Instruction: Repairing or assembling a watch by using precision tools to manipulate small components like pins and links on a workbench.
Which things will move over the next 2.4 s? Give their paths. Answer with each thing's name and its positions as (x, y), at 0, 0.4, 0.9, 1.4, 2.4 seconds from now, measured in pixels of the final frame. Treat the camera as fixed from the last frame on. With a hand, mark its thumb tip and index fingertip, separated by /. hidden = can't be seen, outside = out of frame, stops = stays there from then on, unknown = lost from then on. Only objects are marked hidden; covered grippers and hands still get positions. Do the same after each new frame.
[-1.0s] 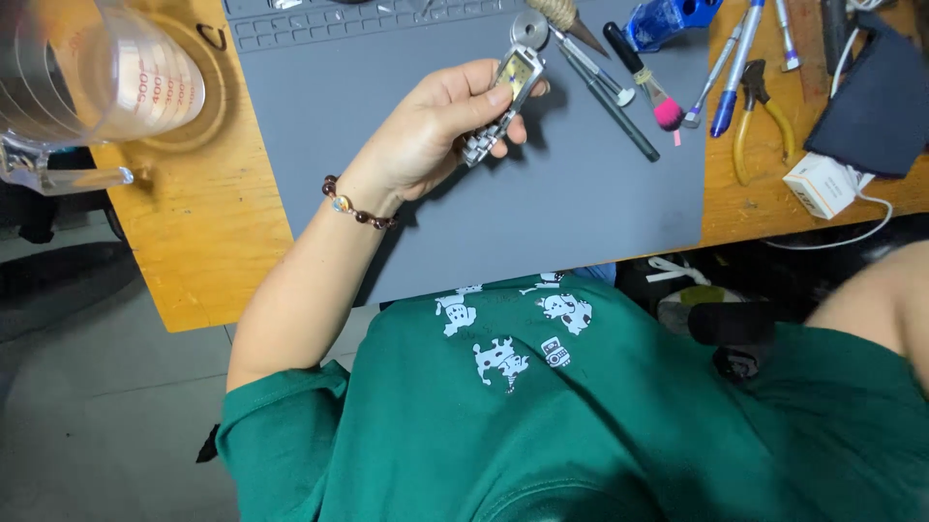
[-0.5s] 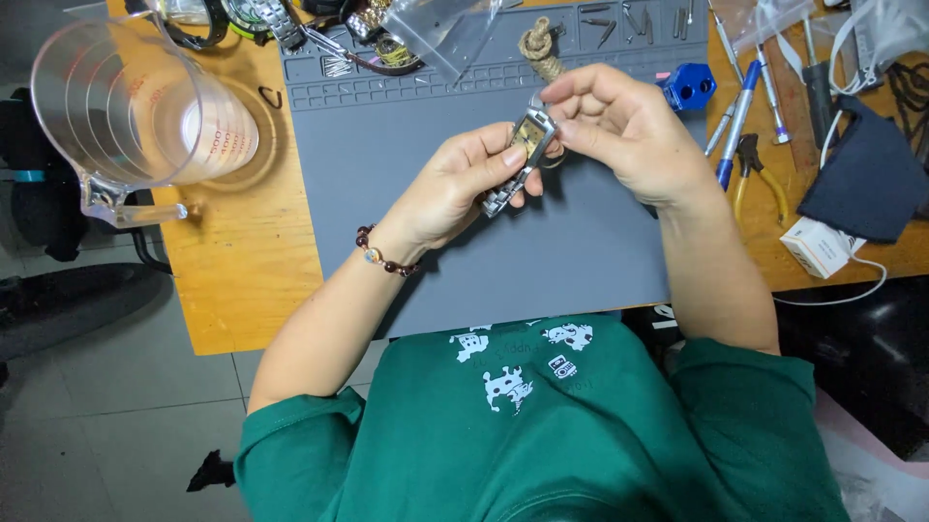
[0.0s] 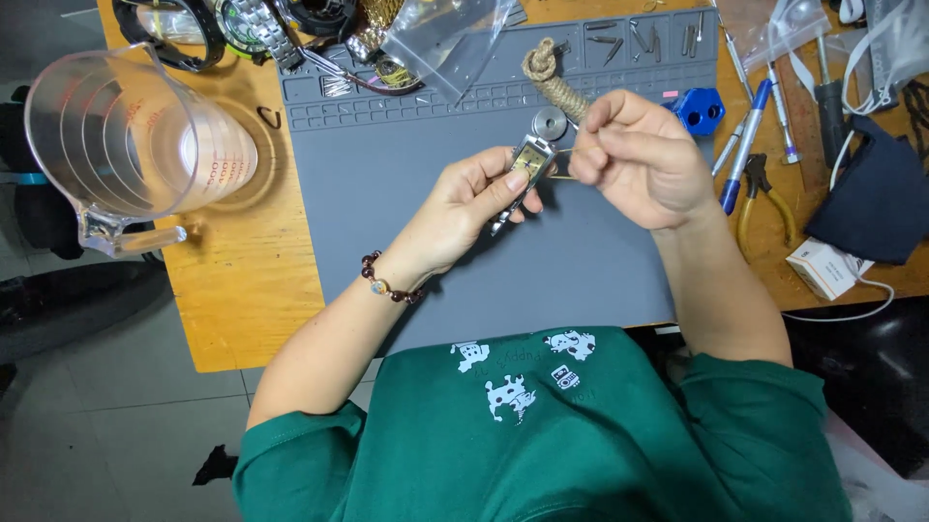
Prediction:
silver rectangular watch with metal band: (530, 164) (532, 165) (541, 195) (532, 166) (521, 184)
left hand: (526, 176)/(541, 184) (523, 177)/(543, 167) (533, 198)/(546, 203) (522, 179)/(527, 169) (520, 189)/(521, 206)
right hand: (595, 142)/(588, 128) (580, 160)/(604, 145) (559, 208)/(549, 185) (539, 206)/(541, 183) (521, 211)/(512, 185)

